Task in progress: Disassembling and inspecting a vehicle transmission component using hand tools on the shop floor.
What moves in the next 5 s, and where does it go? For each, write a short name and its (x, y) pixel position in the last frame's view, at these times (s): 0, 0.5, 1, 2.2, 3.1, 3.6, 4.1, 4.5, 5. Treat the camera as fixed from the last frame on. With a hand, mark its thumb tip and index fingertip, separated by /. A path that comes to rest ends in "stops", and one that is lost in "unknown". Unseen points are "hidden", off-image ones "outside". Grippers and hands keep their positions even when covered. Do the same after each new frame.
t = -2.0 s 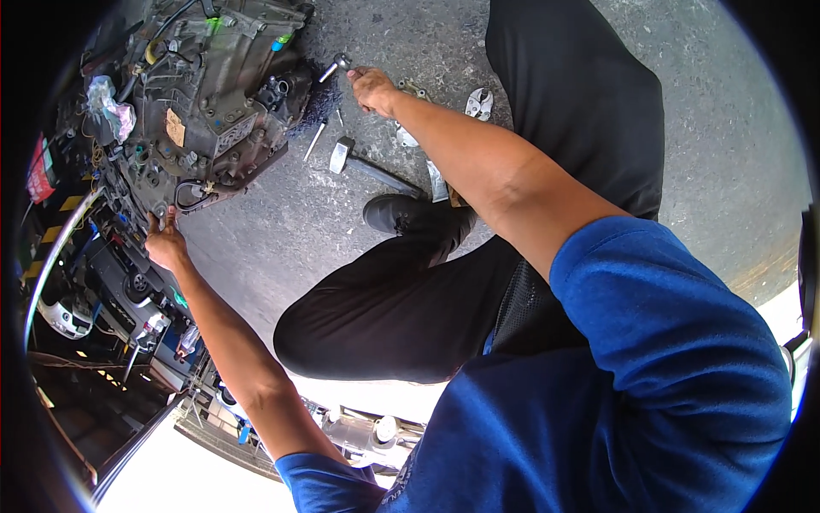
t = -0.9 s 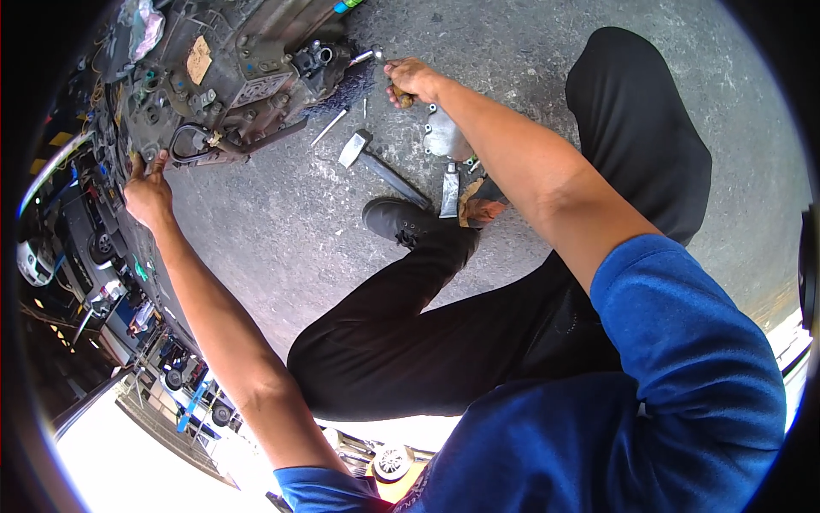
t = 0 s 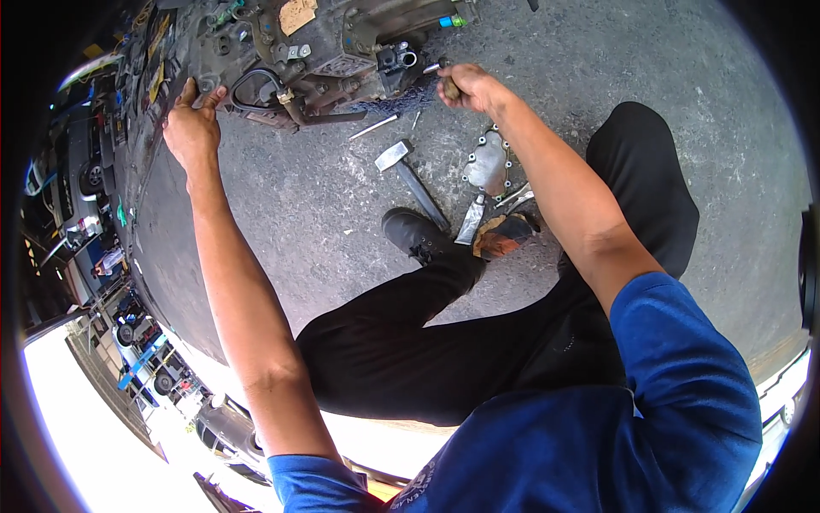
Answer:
ratchet wrench with yellow handle and socket: (447, 78) (453, 67) (521, 78) (576, 61) (480, 92) (481, 92) (481, 93) (482, 73) (482, 67)
left hand: (223, 83)/(192, 77) (235, 75)/(202, 72) (465, 185)/(453, 183) (529, 145)/(510, 145) (430, 103)/(450, 104) (409, 99)/(427, 84) (413, 98)/(439, 79) (416, 96)/(438, 78) (417, 92)/(436, 75)
right hand: (439, 74)/(437, 79) (441, 59)/(439, 71) (510, 72)/(517, 83) (570, 55)/(568, 68) (474, 85)/(475, 92) (462, 74)/(466, 74) (464, 81)/(470, 74) (468, 66)/(468, 75) (468, 62)/(466, 68)

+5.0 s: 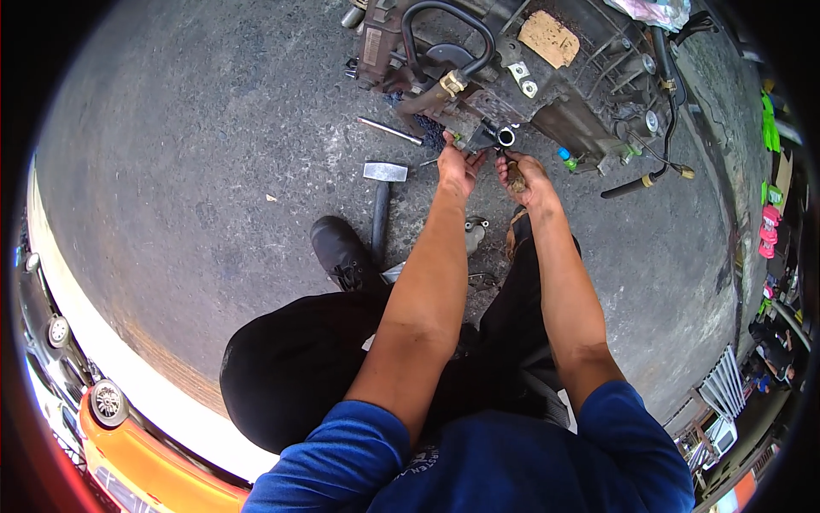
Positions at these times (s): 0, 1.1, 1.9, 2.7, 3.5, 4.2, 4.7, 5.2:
ratchet wrench with yellow handle and socket: (509, 165) (479, 182) (477, 169) (471, 163) (469, 165) (494, 156) (465, 151) (467, 146)
left hand: (440, 132)/(465, 131) (426, 139)/(444, 139) outside outside outside outside outside outside
right hand: (503, 152)/(498, 155) (483, 168)/(465, 172) (477, 168)/(466, 168) (464, 172)/(467, 169) (474, 159)/(457, 162) (489, 160)/(483, 160) (461, 138)/(455, 148) (462, 134)/(458, 139)

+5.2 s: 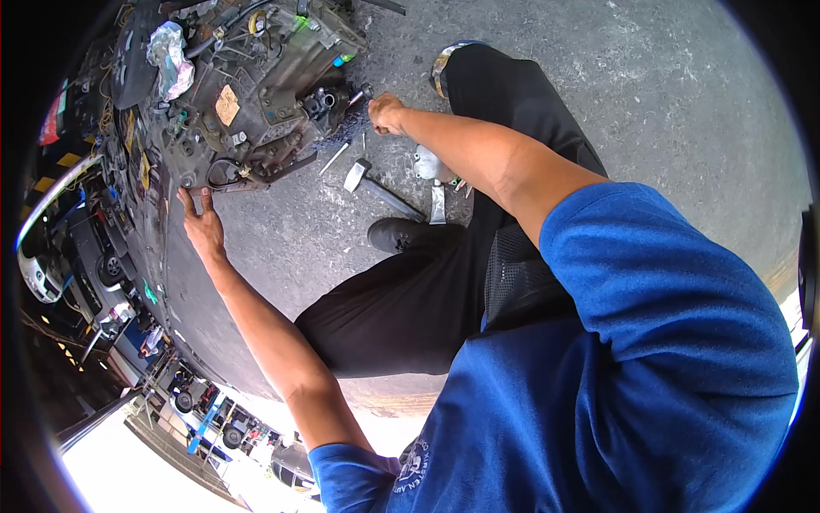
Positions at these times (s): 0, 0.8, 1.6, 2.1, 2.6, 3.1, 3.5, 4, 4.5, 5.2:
ratchet wrench with yellow handle and socket: (373, 105) (377, 108) (371, 111) (383, 116) (390, 118) (375, 104) (364, 103) (374, 110) (384, 100) (372, 97)
right hand: (361, 106)/(362, 112) (371, 109)/(372, 112) (368, 110)/(368, 123) (380, 114)/(382, 123) (379, 117)/(382, 122) (365, 102)/(365, 113) (356, 104)/(357, 112) (347, 121)/(359, 121) (377, 129)/(369, 108) (358, 123)/(355, 105)

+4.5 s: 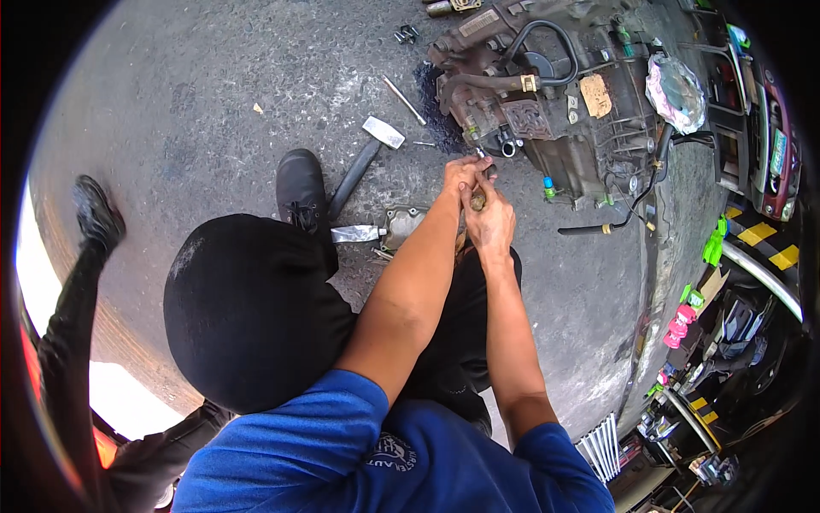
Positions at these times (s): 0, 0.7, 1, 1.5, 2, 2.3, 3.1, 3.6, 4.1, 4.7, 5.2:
ratchet wrench with yellow handle and socket: (483, 186) (494, 182) (505, 180) (501, 180) (514, 176) (505, 193) (521, 175) (501, 192) (502, 186) (496, 186) (503, 186)
right hand: (465, 189)/(483, 177) (487, 183)/(501, 178) (512, 176)/(513, 180) (500, 179)/(506, 182) (524, 169)/(526, 176) (509, 191)/(513, 199) (535, 165)/(541, 172) (498, 197)/(508, 192) (510, 185)/(515, 189) (490, 194)/(504, 197) (507, 186)/(515, 195)

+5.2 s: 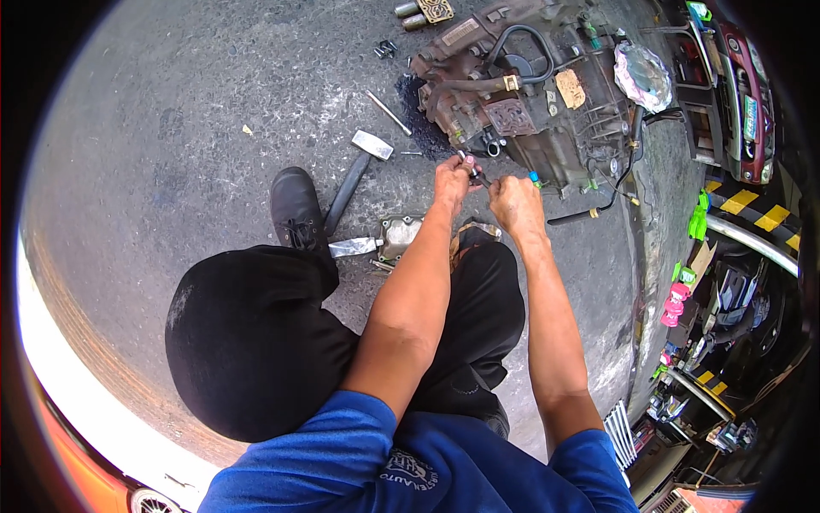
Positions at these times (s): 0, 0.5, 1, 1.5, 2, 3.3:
ratchet wrench with yellow handle and socket: (491, 186) (481, 192) (495, 185) (485, 184) (488, 189) (515, 185)
left hand: (473, 157)/(478, 163) (471, 163)/(475, 167) (484, 158)/(493, 163) (475, 161)/(482, 165) (484, 157)/(487, 161) (493, 153)/(497, 161)
right hand: (496, 185)/(503, 193) (486, 193)/(497, 200) (493, 192)/(504, 191) (482, 195)/(497, 192) (484, 198)/(497, 203) (534, 180)/(535, 192)

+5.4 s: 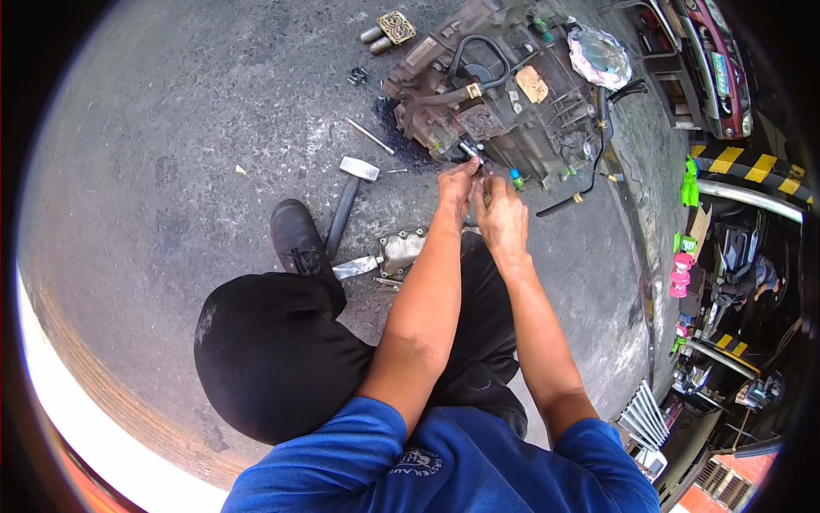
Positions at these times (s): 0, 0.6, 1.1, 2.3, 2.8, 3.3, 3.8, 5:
ratchet wrench with yellow handle and socket: (488, 182) (496, 181) (497, 197) (469, 178) (462, 177) (462, 183) (463, 181) (454, 199)
left hand: (475, 156)/(481, 161) (481, 158)/(484, 165) (494, 171)/(496, 184) (459, 32)/outside (461, 27)/outside (468, 13)/outside (470, 11)/outside (449, 33)/outside
right hand: (480, 186)/(493, 183) (498, 173)/(502, 181) (493, 199)/(502, 195) (462, 183)/(474, 177) (453, 181)/(459, 171) (464, 182)/(449, 185) (467, 179)/(451, 183) (458, 195)/(448, 191)

